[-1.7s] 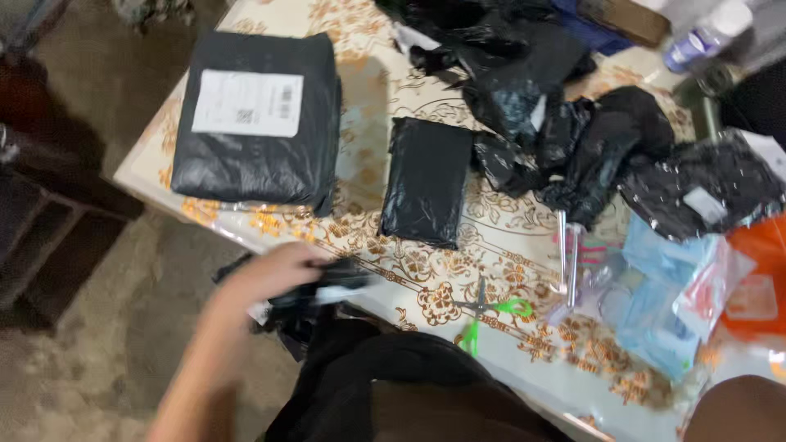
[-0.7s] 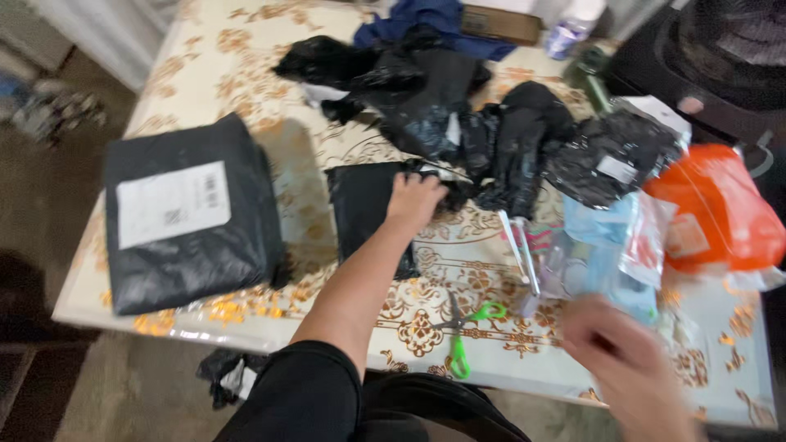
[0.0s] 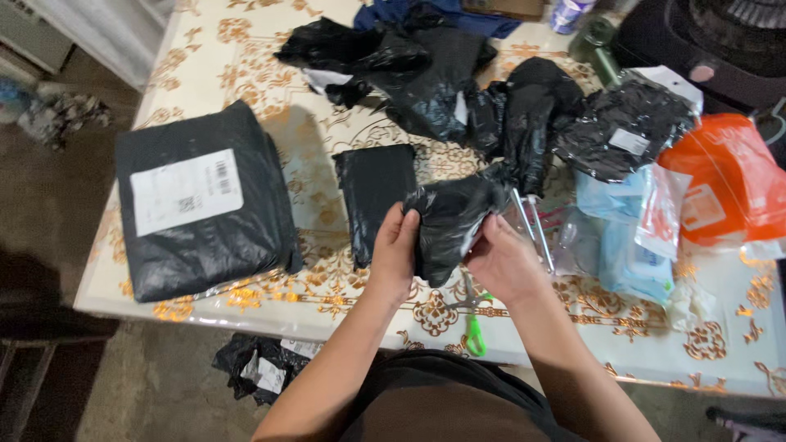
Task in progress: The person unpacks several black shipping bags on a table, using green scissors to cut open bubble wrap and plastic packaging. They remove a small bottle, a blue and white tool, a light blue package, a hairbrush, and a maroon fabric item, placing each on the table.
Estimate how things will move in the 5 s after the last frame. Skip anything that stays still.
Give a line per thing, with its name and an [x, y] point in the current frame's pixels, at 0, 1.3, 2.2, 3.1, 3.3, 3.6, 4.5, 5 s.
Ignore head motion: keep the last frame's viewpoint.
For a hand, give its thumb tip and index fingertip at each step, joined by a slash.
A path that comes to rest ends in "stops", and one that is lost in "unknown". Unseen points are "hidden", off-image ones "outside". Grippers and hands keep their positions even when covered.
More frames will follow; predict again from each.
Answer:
small black shipping bag: [452, 219] [438, 262] [427, 273] [457, 266] [469, 239] [456, 236] [375, 222] [249, 392]
flat lavender packet: hidden hidden [429, 257] [445, 247] [407, 220] [350, 241] [367, 256] [364, 280]
left hand: [412, 211]/[417, 205] [432, 289]/[413, 245] [372, 239]/[375, 231] [451, 253]/[438, 241] [383, 215]/[388, 209] [322, 220]/[348, 209] [346, 237]/[363, 239] [236, 373]/[237, 374]
right hand: [489, 217]/[474, 206] [471, 228]/[457, 227] [461, 267]/[467, 267] [500, 234]/[478, 239] [522, 226]/[499, 219] [528, 219]/[497, 214] [421, 258]/[422, 235] [387, 270]/[383, 270]

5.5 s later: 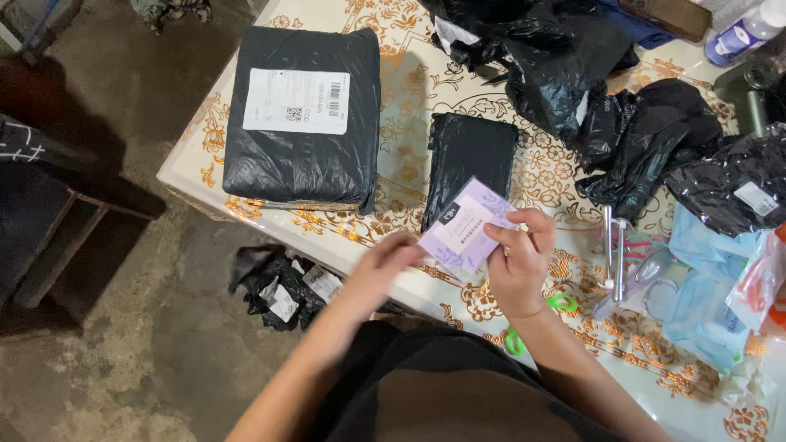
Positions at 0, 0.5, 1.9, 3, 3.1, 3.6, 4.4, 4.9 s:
flat lavender packet: [469, 228] [562, 242] [661, 269] stops
black shipping bag with white label: [636, 166] [636, 166] [633, 175] [498, 235] [502, 236] [517, 229] [513, 281] [528, 271]
left hand: [408, 251]/[411, 240] [522, 245]/[517, 228] [547, 189]/[526, 155] [439, 227]/[458, 216] [465, 232]/[480, 223] [497, 234]/[494, 232] [521, 278]/[521, 255] [503, 248]/[519, 235]
right hand: [500, 239]/[489, 229] [592, 248]/[597, 234] [705, 186]/[714, 175] [545, 282]/[529, 262] [545, 280]/[526, 261] [525, 273]/[531, 252] [513, 278]/[521, 272] [516, 278]/[521, 274]

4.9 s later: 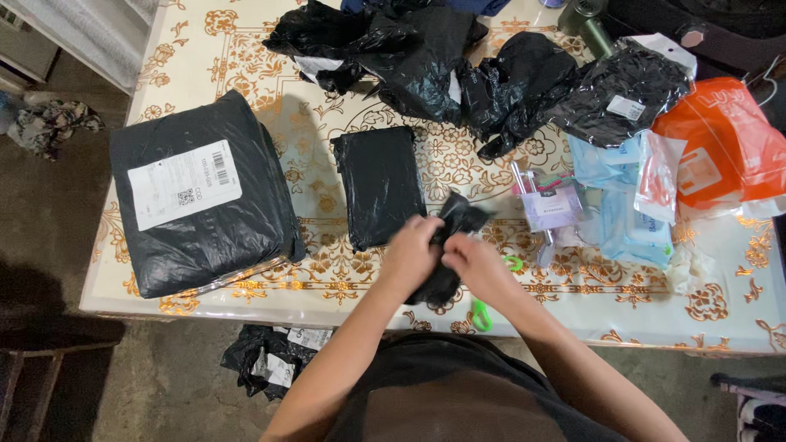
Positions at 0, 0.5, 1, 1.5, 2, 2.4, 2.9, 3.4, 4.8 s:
black shipping bag with white label: [445, 249] [428, 219] [422, 217] [419, 200] [405, 195] [354, 250] [218, 398] [240, 352] hidden
bubble wrap: hidden hidden hidden [419, 230] [432, 219] [452, 207] [395, 209] [405, 218] [424, 203]
green-handled scissors: [484, 300] [484, 300] [484, 300] [484, 300] [484, 300] [484, 300] [484, 300] [484, 300] [485, 278]
left hand: [425, 236]/[434, 219] [372, 203]/[378, 176] [376, 209]/[379, 180] [369, 205]/[370, 178] [375, 210]/[370, 176] [323, 247]/[334, 215] [231, 372]/[221, 337] [373, 220]/[353, 205] [438, 256]/[437, 220]
right hand: [444, 259]/[449, 253] [473, 246]/[474, 240] [421, 260]/[419, 250] [441, 255]/[447, 243] [464, 232]/[458, 216] [505, 223]/[492, 208] [451, 212]/[431, 233] [470, 218]/[451, 218] [492, 308]/[495, 258]

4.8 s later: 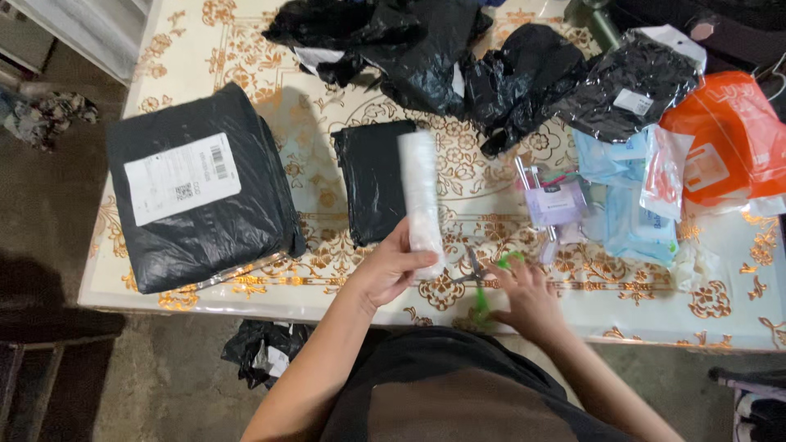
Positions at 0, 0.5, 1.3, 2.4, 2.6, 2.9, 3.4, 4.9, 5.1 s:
bubble wrap: [421, 204] [423, 197] [403, 185] [424, 176] [424, 179] [428, 175] [428, 174] [442, 203] [446, 215]
green-handled scissors: [483, 279] [488, 262] [452, 254] [465, 237] [464, 238] [462, 236] [461, 240] [478, 272] [478, 272]
left hand: [435, 257]/[434, 220] [409, 191]/[431, 179] [381, 172]/[401, 167] [409, 167]/[434, 165] [405, 167]/[432, 168] [402, 163]/[436, 167] [410, 172]/[438, 169] [439, 193]/[440, 174] [464, 235]/[456, 190]
right hand: [490, 309]/[493, 258] [506, 278]/[513, 259] [465, 283]/[468, 243] [467, 268]/[475, 231] [463, 273]/[470, 239] [455, 273]/[472, 230] [454, 265]/[466, 230] [445, 226]/[454, 223] [459, 233]/[472, 228]

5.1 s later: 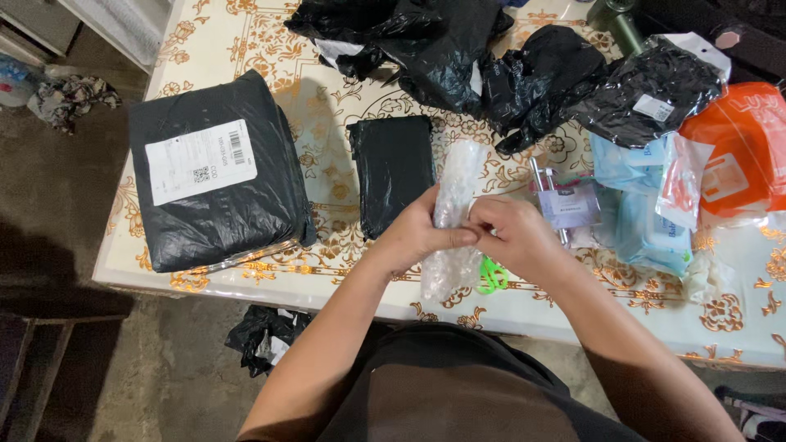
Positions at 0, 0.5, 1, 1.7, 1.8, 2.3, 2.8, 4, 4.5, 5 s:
bubble wrap: [453, 215] [454, 211] [459, 201] [441, 200] [438, 206] [378, 181] [436, 204] [442, 224] [290, 326] [242, 311]
small dark bottle with white cap: hidden hidden hidden hidden hidden hidden hidden [373, 212] [312, 232] [318, 229]
left hand: [471, 235]/[464, 191] [448, 221]/[447, 186] [464, 218]/[453, 199] [442, 212]/[424, 181] [439, 208]/[420, 178] [359, 152]/[377, 172] [408, 170]/[413, 162] [361, 196]/[380, 192] [300, 231]/[306, 219] [313, 212]/[307, 210]
right hand: [466, 234]/[479, 229] [481, 200]/[488, 192] [479, 195]/[483, 196] [452, 200]/[455, 189] [454, 207]/[452, 201] [419, 321]/[418, 320] [453, 198]/[459, 187] [496, 219]/[492, 203] [331, 295]/[319, 287] [381, 215]/[369, 210]

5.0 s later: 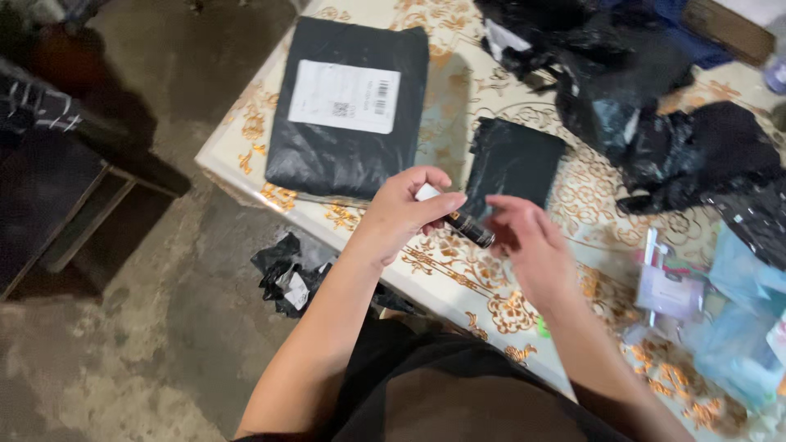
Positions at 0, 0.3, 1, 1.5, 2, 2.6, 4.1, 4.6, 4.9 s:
small dark bottle with white cap: [454, 216] [536, 218] [653, 254] [664, 246] [671, 235] [668, 221] [736, 210] stops
left hand: [459, 198]/[450, 194] [558, 195]/[544, 197] [699, 226]/[667, 240] [717, 223]/[679, 233] [719, 205]/[691, 222] [704, 189]/[674, 208] [758, 175]/[752, 169] [745, 182]/[732, 193] [762, 180]/[742, 194]
right hand: [504, 223]/[491, 212] [546, 261]/[542, 233] [626, 296]/[637, 262] [636, 288]/[642, 253] [640, 277]/[655, 243] [650, 258]/[650, 233] [765, 263]/[768, 230] [783, 264]/[757, 235] [768, 270]/[747, 241]

